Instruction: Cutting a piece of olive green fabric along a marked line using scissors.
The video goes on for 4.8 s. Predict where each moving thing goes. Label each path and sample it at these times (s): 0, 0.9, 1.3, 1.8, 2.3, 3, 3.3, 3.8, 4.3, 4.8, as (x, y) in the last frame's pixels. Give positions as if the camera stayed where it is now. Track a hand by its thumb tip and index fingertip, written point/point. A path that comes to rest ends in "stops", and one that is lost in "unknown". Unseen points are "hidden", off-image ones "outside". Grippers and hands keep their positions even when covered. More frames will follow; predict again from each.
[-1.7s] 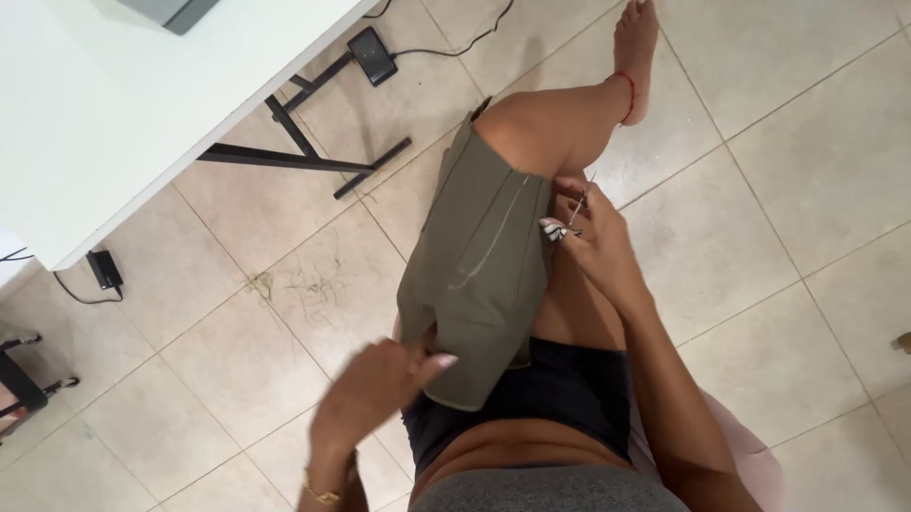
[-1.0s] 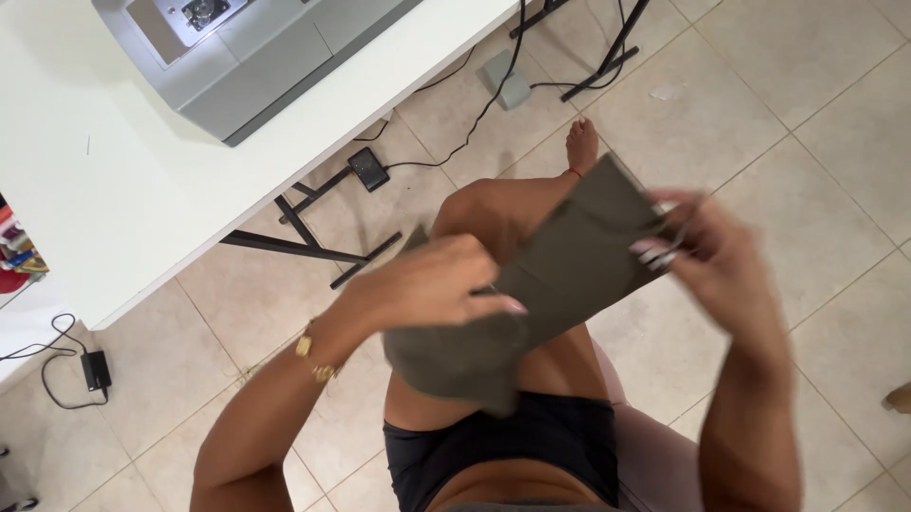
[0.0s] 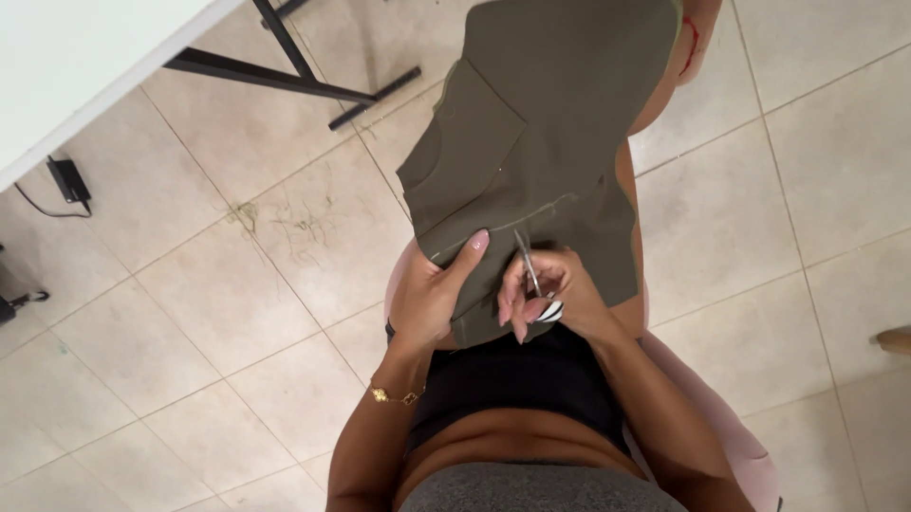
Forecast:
olive green fabric piece: (534, 156) (519, 169) (517, 173) (514, 173) (512, 174) (513, 176) (512, 175) (517, 179) stops
scissors with black-and-white striped handles: (535, 280) (521, 289) (517, 294) (516, 297) (517, 288) (512, 293) (514, 292) (511, 298) (510, 296) (510, 304)
left hand: (482, 236)/(472, 208) (469, 238)/(462, 207) (472, 241)/(463, 210) (464, 240)/(471, 215) (464, 241)/(469, 215) (464, 241)/(469, 216) (459, 238)/(470, 221) (482, 268)/(472, 245) (479, 265)/(466, 237) (477, 268)/(459, 238)
right hand: (513, 324)/(510, 304) (506, 327)/(501, 312) (499, 334)/(498, 316) (498, 338)/(495, 320) (501, 325)/(495, 311) (496, 330)/(491, 317) (500, 330)/(494, 312) (497, 334)/(491, 322) (495, 334)/(488, 320) (493, 338)/(489, 328)

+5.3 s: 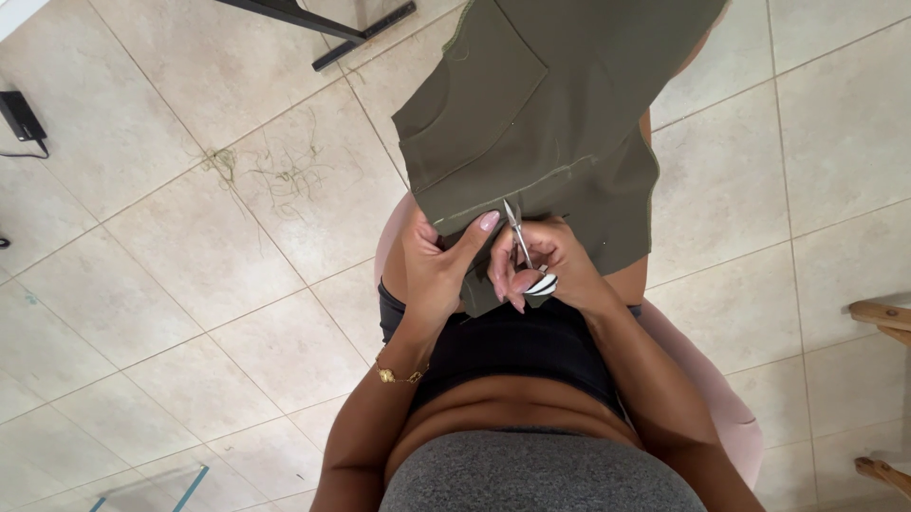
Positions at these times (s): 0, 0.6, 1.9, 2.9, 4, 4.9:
olive green fabric piece: (547, 124) (547, 123) (548, 124) (553, 118) (553, 95) (563, 103)
scissors with black-and-white striped handles: (525, 255) (526, 260) (565, 243) (574, 237) (521, 217) (530, 208)
left hand: (494, 216)/(475, 187) (491, 215)/(472, 187) (498, 221)/(481, 192) (509, 223)/(504, 203) (473, 193)/(468, 206) (452, 180)/(454, 224)
right hand: (505, 292)/(499, 278) (503, 293)/(499, 284) (536, 204)/(535, 206) (554, 209)/(546, 199) (497, 190)/(497, 190) (507, 167)/(504, 168)

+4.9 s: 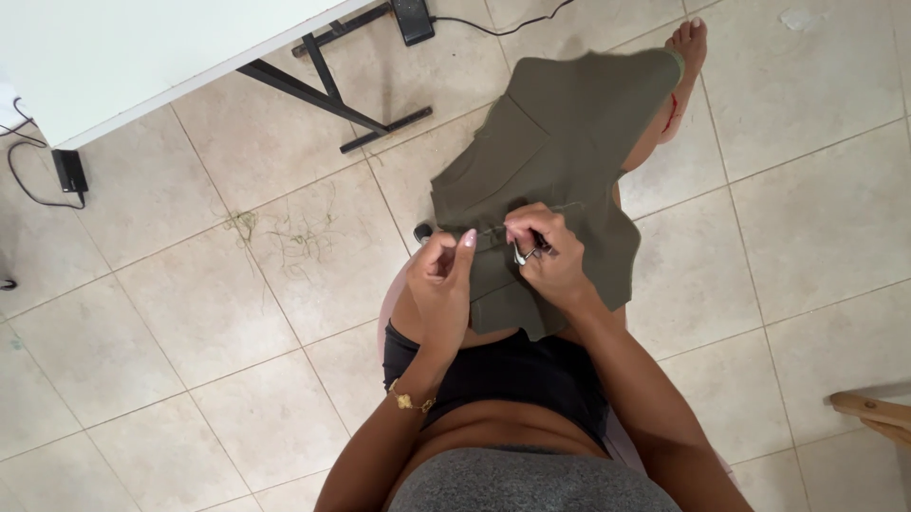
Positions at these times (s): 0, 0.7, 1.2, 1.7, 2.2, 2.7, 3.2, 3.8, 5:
olive green fabric piece: (555, 178) (558, 179) (545, 207) (562, 182) (554, 185) (570, 193) (577, 185) (556, 190) (554, 195)
scissors with black-and-white striped handles: (530, 255) (590, 232) (759, 191) (563, 254) (605, 247) (782, 234) (582, 228) (649, 229) (600, 226)
left hand: (469, 230)/(468, 265) (528, 233)/(516, 227) (455, 228)/(408, 271) (490, 228)/(488, 295) (484, 221)/(476, 279) (481, 216)/(485, 213) (484, 229)/(492, 205) (480, 256)/(478, 209) (551, 244)/(493, 234)
right hand: (512, 222)/(510, 223) (558, 210)/(564, 213) (754, 175)/(751, 187) (511, 233)/(518, 217) (590, 209)/(585, 221) (760, 199)/(783, 185) (545, 197)/(552, 199) (610, 190)/(627, 203) (569, 202)/(610, 145)

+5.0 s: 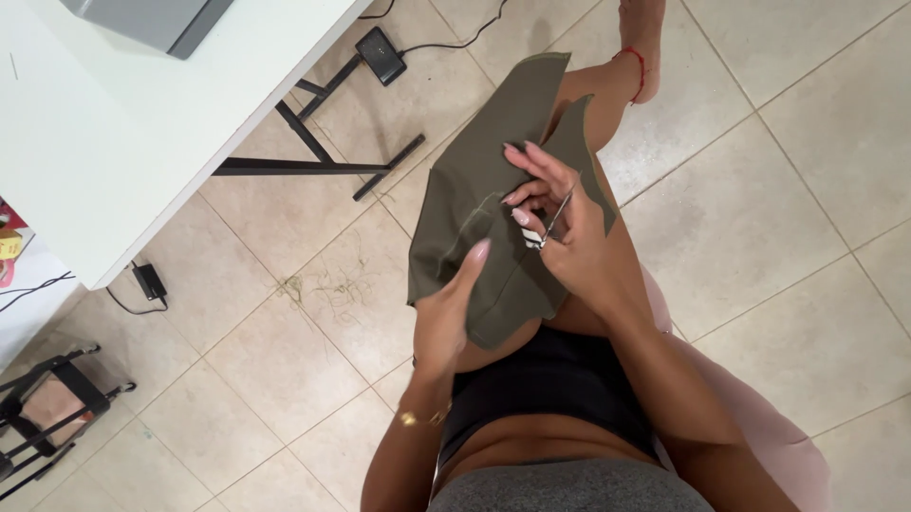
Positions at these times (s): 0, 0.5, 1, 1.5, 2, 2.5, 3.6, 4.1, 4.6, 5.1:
scissors with black-and-white striped handles: (548, 226) (591, 235) (552, 330) (549, 331) (555, 326) (550, 336) (555, 342) stops
left hand: (500, 258)/(461, 256) (496, 236)/(460, 228) (505, 274)/(518, 256) (508, 281)/(531, 277) (501, 295)/(518, 267) (511, 290)/(525, 300) (511, 293)/(538, 287) (506, 304)/(524, 283) (513, 287)/(527, 293) (512, 286)/(527, 298)
right hand: (512, 211)/(532, 147) (581, 249)/(546, 162) (518, 360)/(516, 327) (540, 361)/(515, 353) (559, 351)/(511, 350) (531, 371)/(516, 357) (524, 378)/(511, 366) (521, 362)/(514, 367) (540, 385)/(516, 370) (556, 381)/(514, 369)

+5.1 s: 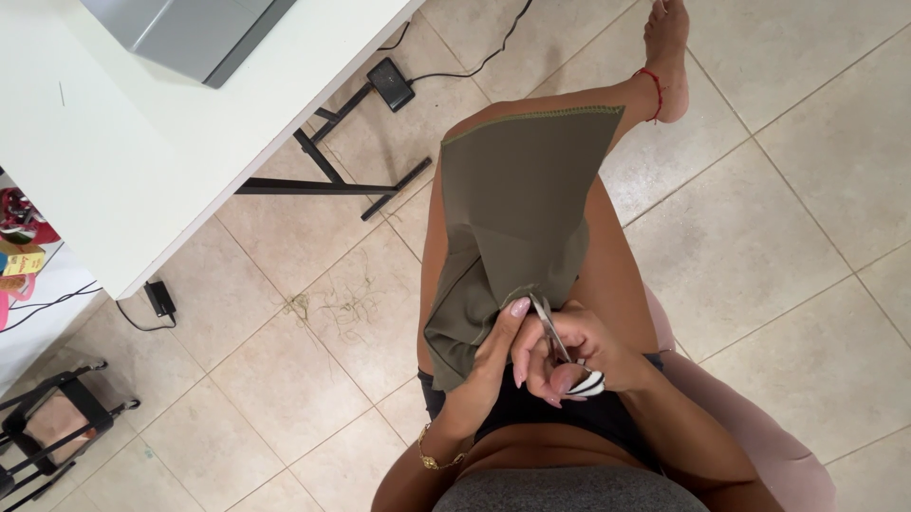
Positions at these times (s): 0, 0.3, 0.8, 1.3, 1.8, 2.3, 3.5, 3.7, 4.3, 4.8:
olive green fabric piece: (514, 235) (513, 235) (513, 234) (512, 235) (512, 239) (512, 241) (512, 249) (514, 256) (473, 277) (430, 278)
scissors with black-and-white striped handles: (562, 351) (564, 351) (559, 351) (562, 352) (566, 353) (567, 357) (595, 346) (585, 322) (585, 367) (555, 302)
left hand: (517, 297)/(532, 310) (517, 304)/(534, 300) (522, 310)/(526, 301) (517, 309)/(529, 298) (529, 318)/(528, 303) (529, 329)/(525, 303) (531, 320)/(525, 284) (538, 322)/(525, 275) (483, 306)/(480, 275) (530, 367)/(496, 321)
right hand: (559, 387)/(520, 377) (564, 387)/(520, 377) (556, 385)/(527, 376) (546, 389)/(526, 374) (554, 392)/(531, 379) (560, 392)/(531, 384) (548, 327)/(557, 311) (552, 284)/(549, 286) (534, 364)/(559, 295) (511, 327)/(513, 260)

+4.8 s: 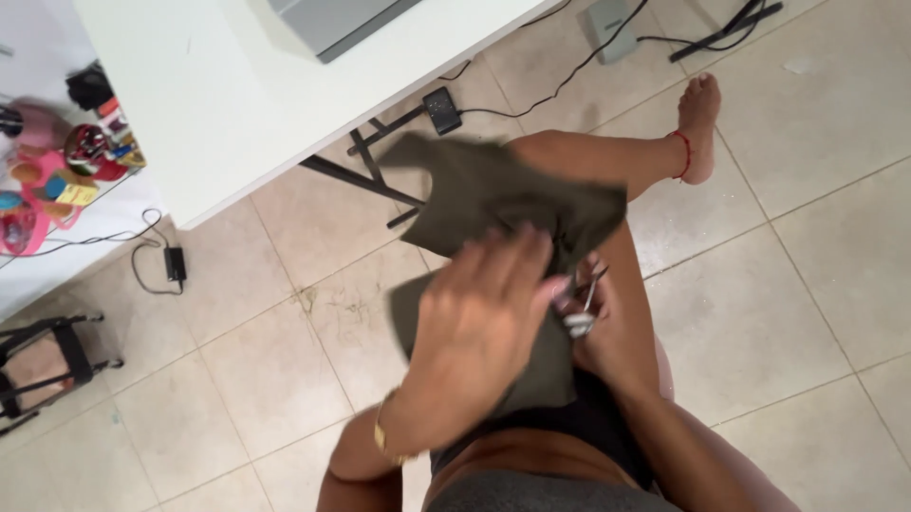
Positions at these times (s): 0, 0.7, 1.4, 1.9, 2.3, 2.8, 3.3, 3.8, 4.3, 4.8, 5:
olive green fabric piece: (498, 235) (514, 204) (530, 221) (524, 202) (515, 205) (505, 206) stops
scissors with black-and-white striped handles: (585, 303) (682, 264) (545, 270) (560, 264) (582, 268) (553, 277) stops
left hand: (585, 313)/(554, 278) (519, 319)/(541, 302) (503, 258)/(504, 255) (528, 246)/(506, 255) (523, 249)/(511, 260) (517, 250)/(518, 257) (517, 250)/(520, 254) stops
right hand: (539, 318)/(552, 259) (652, 241)/(691, 205) (529, 253)/(530, 254) (538, 250)/(544, 245) (547, 270)/(558, 238) (536, 304)/(553, 304) (536, 303)/(547, 301) (540, 305)/(550, 302) (538, 304)/(546, 300) stops

